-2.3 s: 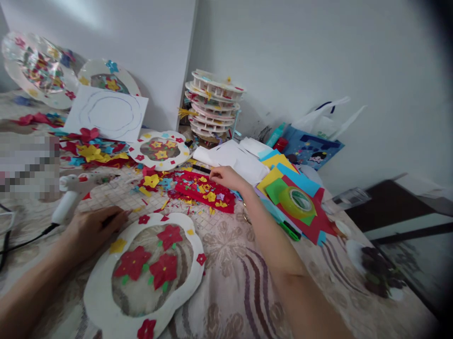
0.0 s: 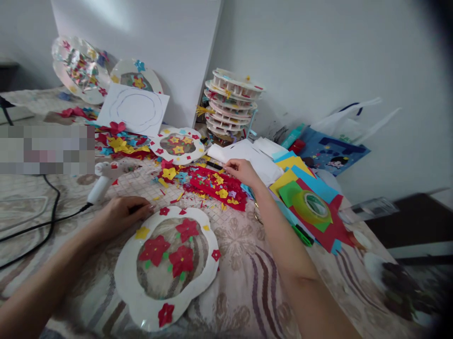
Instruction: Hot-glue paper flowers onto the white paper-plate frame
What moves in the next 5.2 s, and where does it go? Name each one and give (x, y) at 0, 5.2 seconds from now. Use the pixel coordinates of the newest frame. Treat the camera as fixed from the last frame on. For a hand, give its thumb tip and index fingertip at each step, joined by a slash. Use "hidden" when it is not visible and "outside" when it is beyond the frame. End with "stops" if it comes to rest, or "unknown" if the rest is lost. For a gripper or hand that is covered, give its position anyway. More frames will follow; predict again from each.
right hand: (225, 169)/(224, 171) (217, 202)/(210, 203)

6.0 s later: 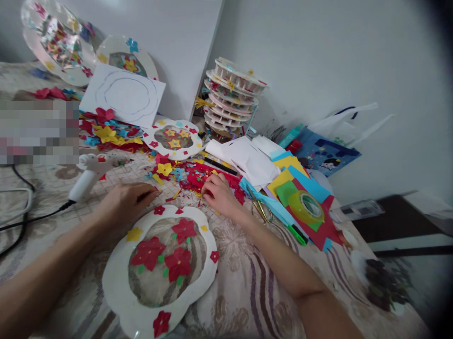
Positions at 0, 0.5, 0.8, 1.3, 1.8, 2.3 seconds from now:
left hand: (158, 195)/(155, 199) (163, 190)/(162, 194) (187, 192)/(188, 186) (185, 189)/(183, 187) (187, 193)/(183, 194) (183, 191)/(185, 190)
right hand: (206, 193)/(203, 196) (204, 191)/(202, 193) (194, 188)/(194, 189) (192, 191)/(192, 190) (191, 192)/(192, 191) (191, 188)/(189, 186)

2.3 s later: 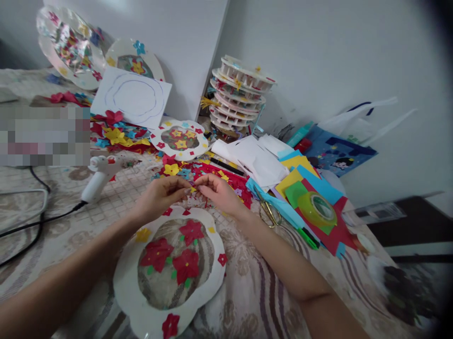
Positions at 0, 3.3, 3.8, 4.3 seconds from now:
white hot glue gun: (104, 169) hidden hidden outside
small yellow paper flower: (193, 189) (173, 226) hidden hidden
right hand: (198, 189)/(196, 187) (175, 228)/(176, 227) (141, 299)/(140, 302) (135, 303)/(143, 302)

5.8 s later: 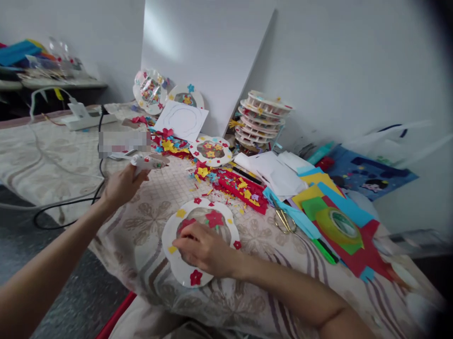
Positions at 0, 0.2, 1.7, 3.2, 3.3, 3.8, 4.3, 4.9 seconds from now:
white hot glue gun: (143, 165) (153, 160) stops
left hand: (147, 173)/(144, 175) (158, 166)/(154, 168) (160, 167)/(152, 166) (161, 169)/(151, 165) (160, 168)/(152, 164) (161, 168)/(150, 166) stops
right hand: (183, 251)/(173, 247) (182, 257)/(175, 253) (226, 190)/(237, 199) (250, 174)/(251, 179) (250, 175)/(249, 177) (242, 172)/(241, 174) (236, 182)/(236, 183) (245, 180)/(244, 182)

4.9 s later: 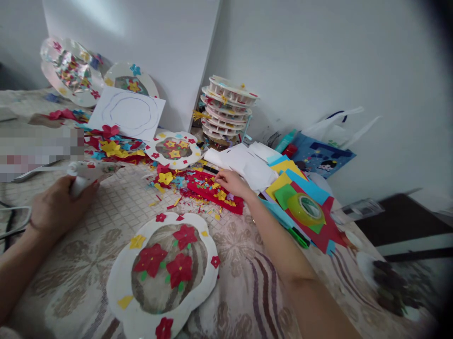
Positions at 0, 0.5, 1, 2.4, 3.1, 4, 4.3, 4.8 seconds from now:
right hand: (217, 180)/(216, 183) (227, 180)/(220, 183) (223, 180)/(220, 182) (216, 183)/(210, 183) (214, 180)/(206, 176) (215, 172)/(212, 170) (203, 175)/(197, 175) (208, 173)/(202, 175)

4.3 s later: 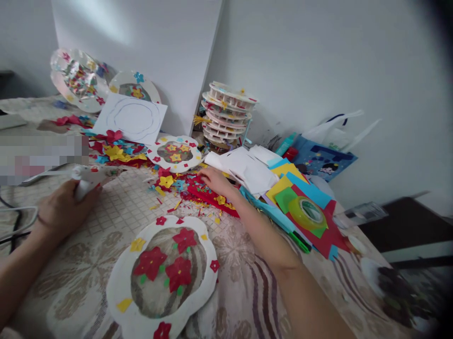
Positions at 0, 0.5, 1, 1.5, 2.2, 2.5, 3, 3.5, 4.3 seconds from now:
right hand: (204, 178)/(197, 179) (208, 177)/(202, 178) (200, 179)/(191, 175) (202, 175)/(193, 173) (205, 178)/(198, 177) (208, 177)/(203, 178) (212, 183)/(213, 189) (218, 183)/(221, 190) (220, 192)/(215, 192)

